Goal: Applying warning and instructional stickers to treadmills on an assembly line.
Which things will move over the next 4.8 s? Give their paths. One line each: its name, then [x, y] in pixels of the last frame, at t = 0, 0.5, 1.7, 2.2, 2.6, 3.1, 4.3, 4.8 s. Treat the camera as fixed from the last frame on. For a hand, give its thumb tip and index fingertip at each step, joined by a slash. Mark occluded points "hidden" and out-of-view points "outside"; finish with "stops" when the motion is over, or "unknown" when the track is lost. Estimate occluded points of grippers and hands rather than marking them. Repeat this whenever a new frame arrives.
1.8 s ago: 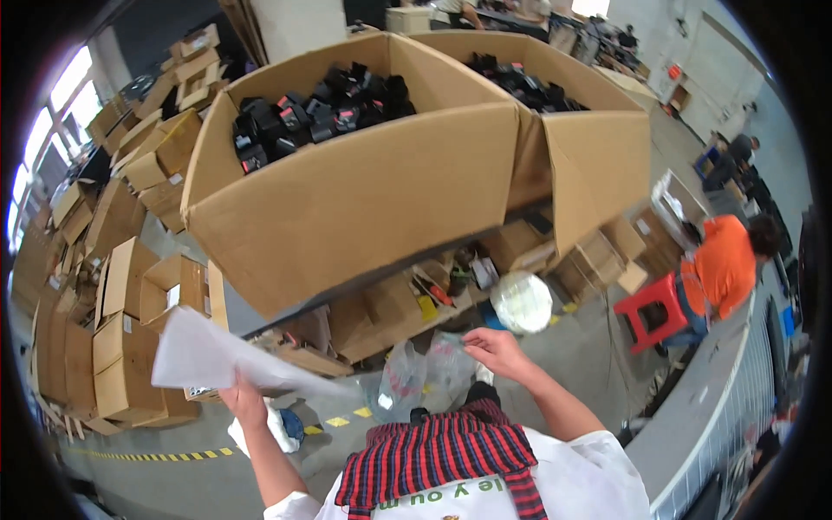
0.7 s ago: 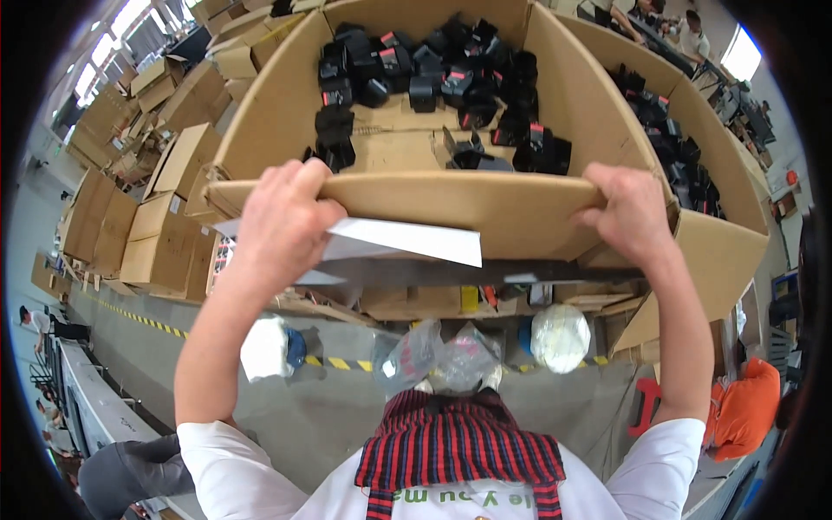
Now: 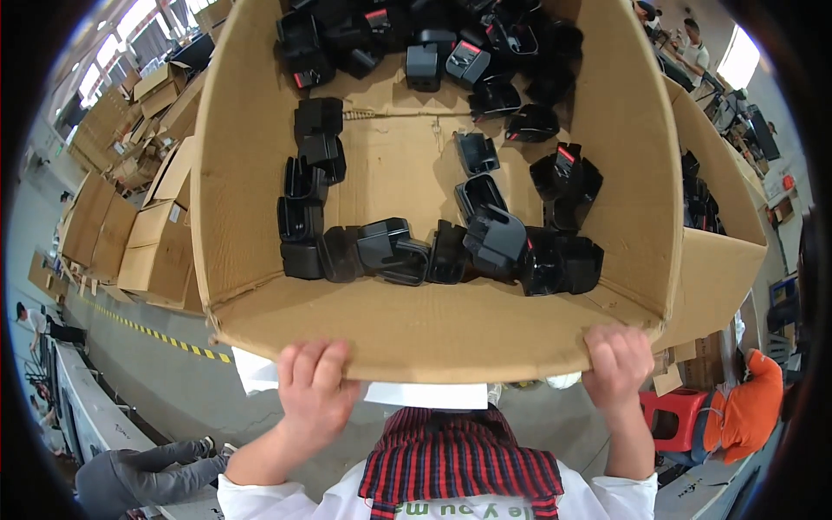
white sticker backing sheets: [383, 393] [387, 425] [505, 370] [663, 300] [665, 291] [669, 352] [694, 301] outside
cardboard box of black end caps: [435, 182] [416, 198] [575, 148] stops
cardboard box of black end caps with hanging flap: [712, 234] [712, 234] [712, 234] [711, 225] [705, 214] [713, 221] [680, 197] [662, 200]
left hand: [351, 387]/[346, 370] [350, 416]/[347, 400] [442, 367]/[460, 352] [667, 277]/[666, 267] [666, 273]/[664, 270] [652, 358]/[661, 349] [682, 288]/[685, 285] outside
right hand: [596, 348]/[596, 335] [586, 380]/[584, 369] [723, 300]/[742, 260] [709, 266]/[722, 245] [729, 266]/[730, 256] [736, 310]/[738, 311] [733, 273]/[738, 259] [702, 244]/[699, 224]

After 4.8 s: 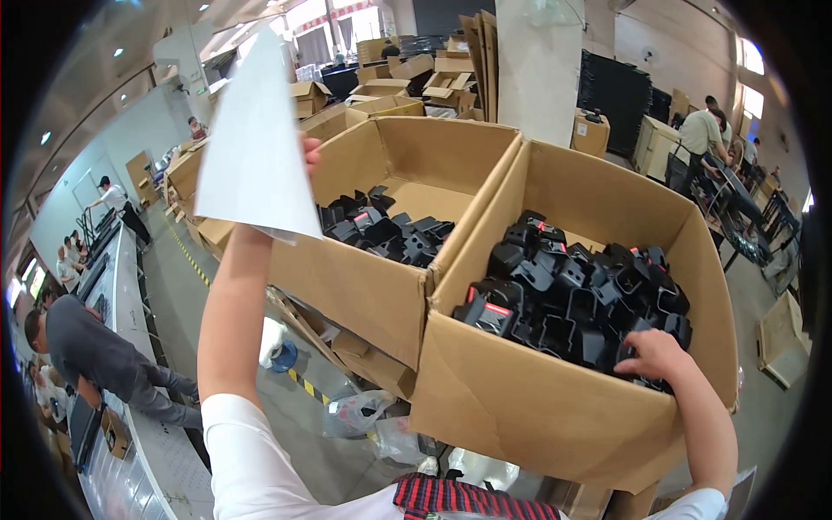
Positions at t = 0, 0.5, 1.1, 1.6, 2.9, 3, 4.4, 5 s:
white sticker backing sheets: [260, 149] [408, 241] [405, 130] [387, 433] hidden hidden [387, 505] [400, 496]
left hand: [275, 144]/[306, 137] [390, 235]/[382, 229] [373, 144]/[374, 145] [394, 440]/[408, 427] unknown
right hand: [619, 372]/[632, 351] [634, 381]/[643, 372] [645, 335]/[653, 329] [649, 301]/[633, 288] unknown

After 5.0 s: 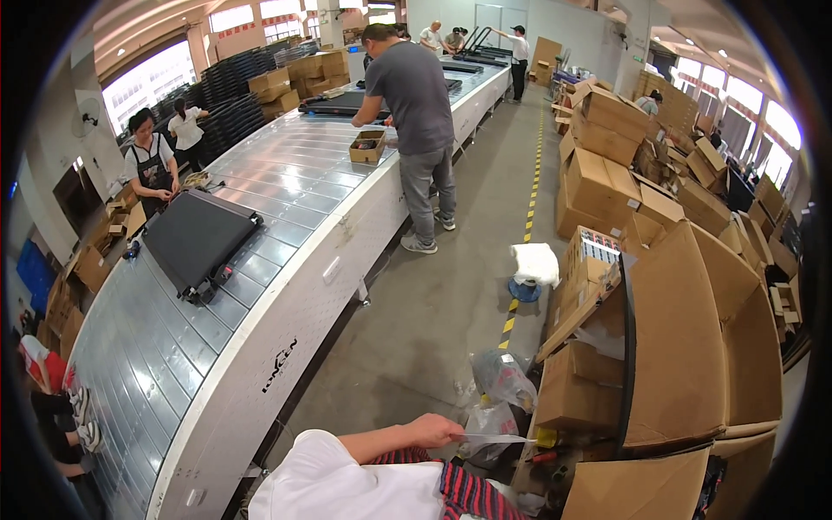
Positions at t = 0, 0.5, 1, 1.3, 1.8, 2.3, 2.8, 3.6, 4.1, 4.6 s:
white sticker backing sheets: [494, 441] [466, 435] [469, 444] [479, 444] [489, 420] [497, 356] [472, 353] [428, 371] [320, 387] [310, 473]
black plastic end cap: hidden hidden hidden hidden hidden [771, 395] [740, 335] [715, 219] [385, 268] [239, 312]
black plastic end cap: hidden hidden hidden hidden hidden hidden hidden [735, 206] [420, 257] [264, 292]
left hand: [455, 440]/[459, 438] [434, 432]/[435, 433] [443, 439]/[445, 438] [454, 441]/[454, 440] [460, 408]/[461, 407] [467, 352]/[469, 354] [444, 364]/[442, 362] [408, 382]/[403, 386] [314, 405]/[315, 412] [317, 473]/[326, 480]
right hand: outside/[701, 519] outside [669, 517]/[675, 512] outside outside [770, 403]/[769, 390] [712, 335]/[728, 346] [731, 229]/[730, 232] [436, 266]/[441, 268] [271, 300]/[277, 297]

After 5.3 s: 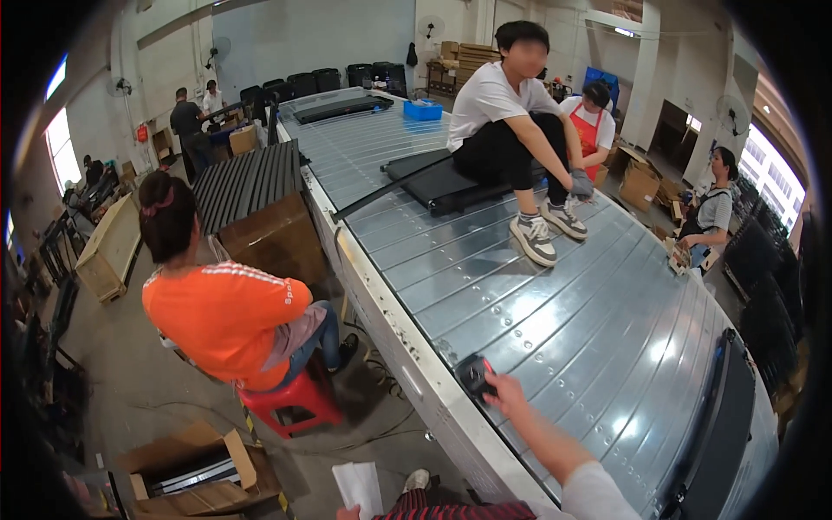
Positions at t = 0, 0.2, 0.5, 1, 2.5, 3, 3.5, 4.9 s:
white sticker backing sheets: [359, 489] [330, 503] [337, 481] [466, 503] outside outside outside hidden
black plastic end cap: [472, 373] [434, 291] [377, 230] [377, 230] [377, 230] [377, 230] [377, 230] hidden
black plastic end cap: [485, 387] [453, 301] [446, 258] [446, 258] [446, 258] [446, 258] [446, 258] hidden
left hand: [356, 508]/[350, 513] [339, 514]/outside [328, 490]/[322, 495] [477, 490]/[476, 484] outside outside outside outside
right hand: [487, 373]/[488, 377] [457, 287]/[458, 290] [508, 368]/[507, 371] outside outside unknown

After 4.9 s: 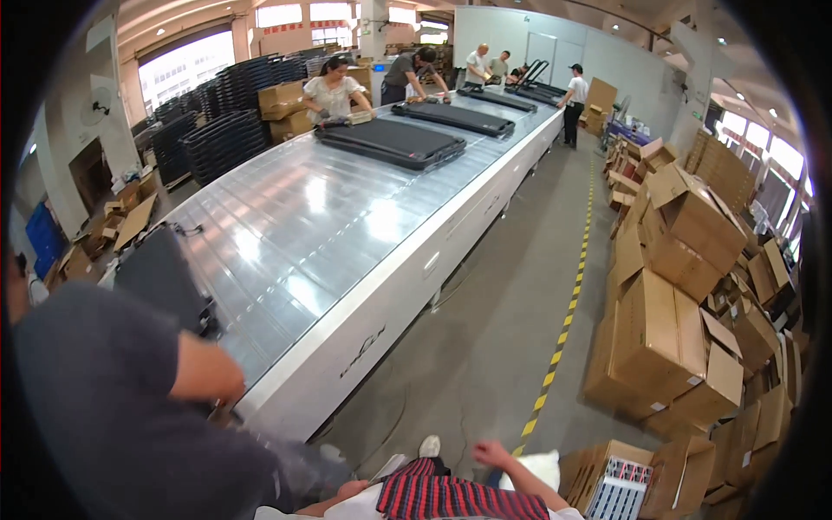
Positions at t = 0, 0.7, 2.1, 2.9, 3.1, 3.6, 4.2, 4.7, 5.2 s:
white sticker backing sheets: [390, 468] [474, 337] [524, 160] [487, 132] [478, 131] [462, 119] [462, 124] [457, 126] [460, 130]
red and black warning sticker: hidden hidden [538, 174] [507, 140] [497, 136] hidden hidden hidden hidden
left hand: [369, 489]/[369, 491] [459, 345]/[454, 350] [521, 159]/[520, 163] [495, 136]/[492, 141] [487, 135]/[484, 139] [481, 127]/[479, 131] [479, 130]/[475, 134] stops
right hand: [472, 453]/[474, 452] [563, 396]/[562, 397] [572, 229]/[573, 231] [503, 135]/[502, 137] [494, 131]/[493, 130] [484, 131]/[482, 131] [481, 135]/[481, 137] stops

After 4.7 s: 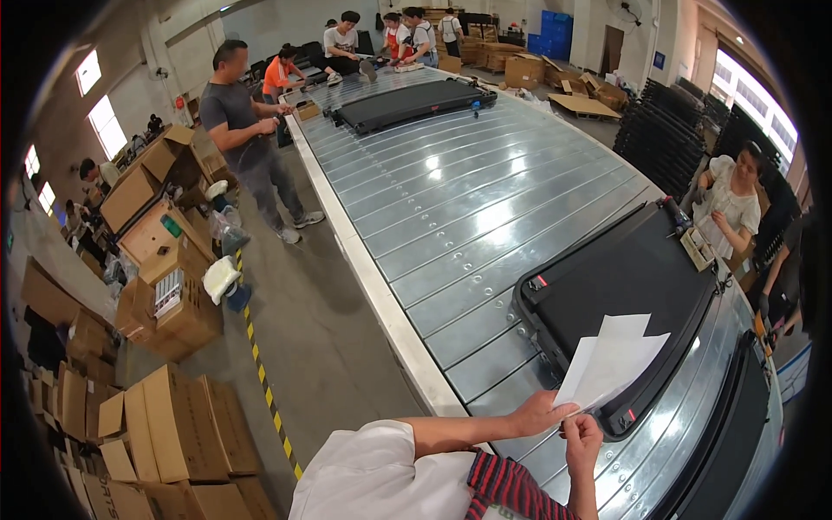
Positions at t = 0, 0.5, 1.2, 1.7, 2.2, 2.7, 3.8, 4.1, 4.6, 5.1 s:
white sticker backing sheets: [608, 364] [593, 369] [594, 351] [563, 298] [572, 323] [560, 344] [571, 442] [597, 430] stops
red and black warning sticker: hidden hidden hidden [560, 401] [528, 357] [518, 374] [641, 415] [637, 407] stops
left hand: [573, 407]/[573, 402] [570, 410]/[569, 407] [559, 392]/[557, 387] [536, 335]/[535, 333] [548, 345]/[551, 347] [539, 363]/[544, 367] [565, 419]/[569, 423] [593, 410]/[600, 412] [605, 411]/[609, 411] [609, 410]/[612, 410]
right hand: [568, 421]/[568, 426] [567, 420]/[563, 421] [551, 404]/[549, 409] [577, 409]/[572, 415] [525, 371]/[526, 367] [533, 371]/[535, 360] [649, 418]/[647, 422] [644, 405]/[643, 410] stops

